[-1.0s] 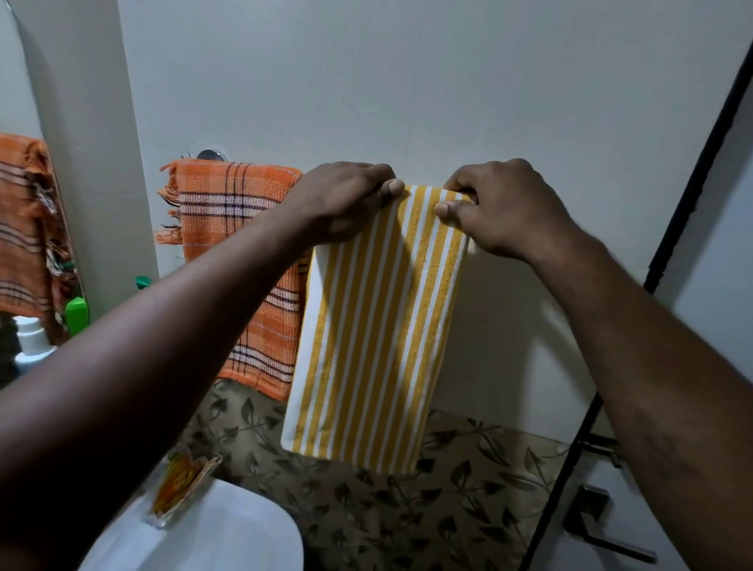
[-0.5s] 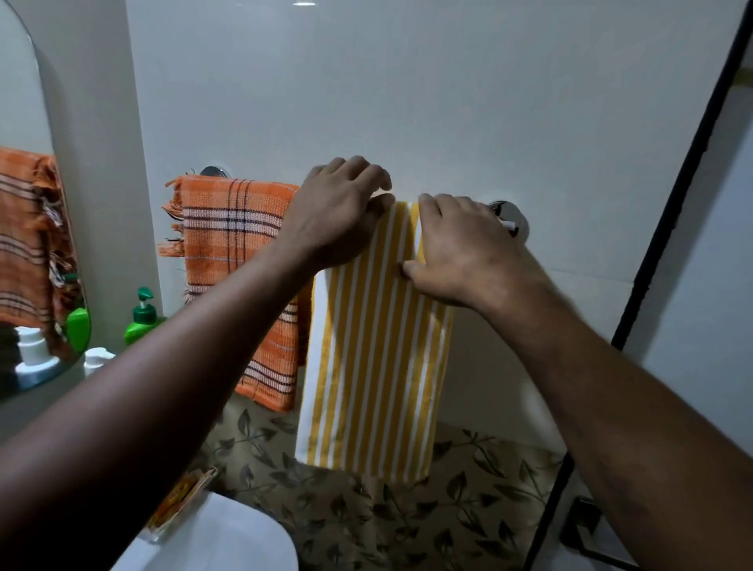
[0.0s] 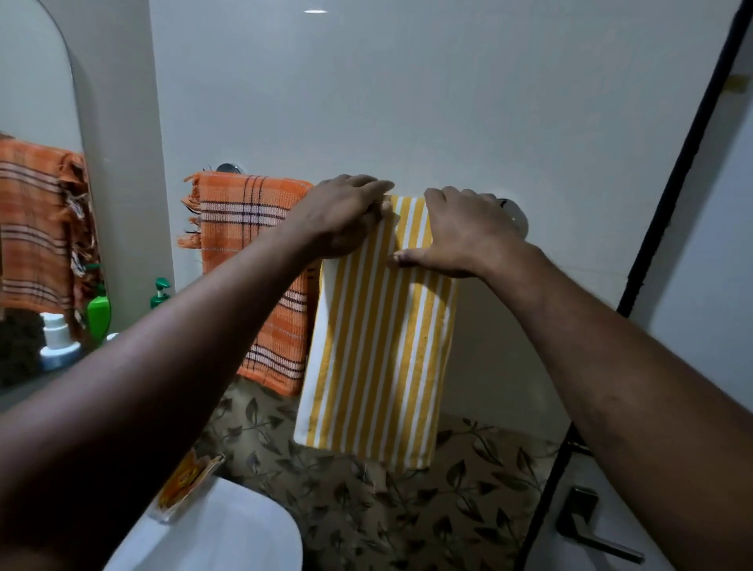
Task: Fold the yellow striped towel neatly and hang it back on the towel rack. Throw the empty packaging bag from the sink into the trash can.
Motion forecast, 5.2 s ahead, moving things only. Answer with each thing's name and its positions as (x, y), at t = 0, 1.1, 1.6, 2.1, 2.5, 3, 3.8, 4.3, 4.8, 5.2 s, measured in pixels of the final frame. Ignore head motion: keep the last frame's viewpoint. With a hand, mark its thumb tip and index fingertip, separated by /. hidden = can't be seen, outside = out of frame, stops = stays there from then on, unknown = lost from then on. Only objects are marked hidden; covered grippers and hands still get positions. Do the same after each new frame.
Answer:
yellow and white striped towel: (379, 330) (398, 292) (401, 295) (388, 309) (392, 314) (400, 314) (336, 427) stops
orange empty packaging bag: (185, 483) (185, 483) (185, 483) (185, 483) (185, 483) (185, 483) (185, 483) (185, 483) (185, 483) (175, 470)
left hand: (380, 203)/(385, 186) (264, 474)/(261, 430) (330, 378)/(328, 380) (330, 391)/(337, 389) (343, 399)/(340, 399) (342, 413)/(341, 389) (229, 484)/(230, 485) outside (157, 543)/(158, 528) (155, 501)/(134, 522)
right hand: (390, 253)/(431, 196) (287, 497)/(291, 465) (413, 404)/(443, 388) (406, 402)/(405, 393) (391, 426)/(406, 407) (391, 441)/(404, 431) (246, 533)/(244, 526) outside (176, 530)/(173, 532) (201, 490)/(205, 487)

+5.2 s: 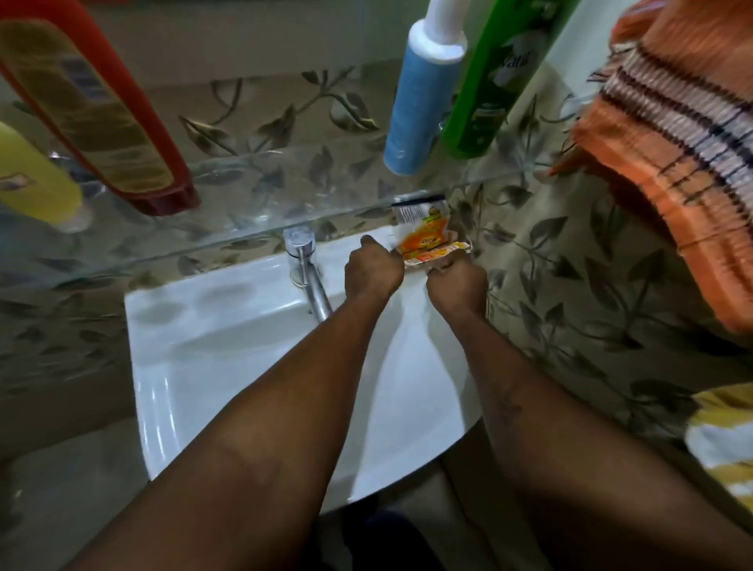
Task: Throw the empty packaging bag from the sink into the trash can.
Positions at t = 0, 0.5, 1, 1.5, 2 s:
orange empty packaging bag: (426, 234) (431, 248) (328, 385) outside (160, 548)
left hand: (397, 249)/(375, 251) (409, 288)/(399, 281) (300, 423)/(294, 442) outside (181, 569)/(182, 568)
right hand: (437, 271)/(441, 269) (459, 249)/(468, 265) (393, 370)/(404, 354) outside (193, 542)/(190, 538)

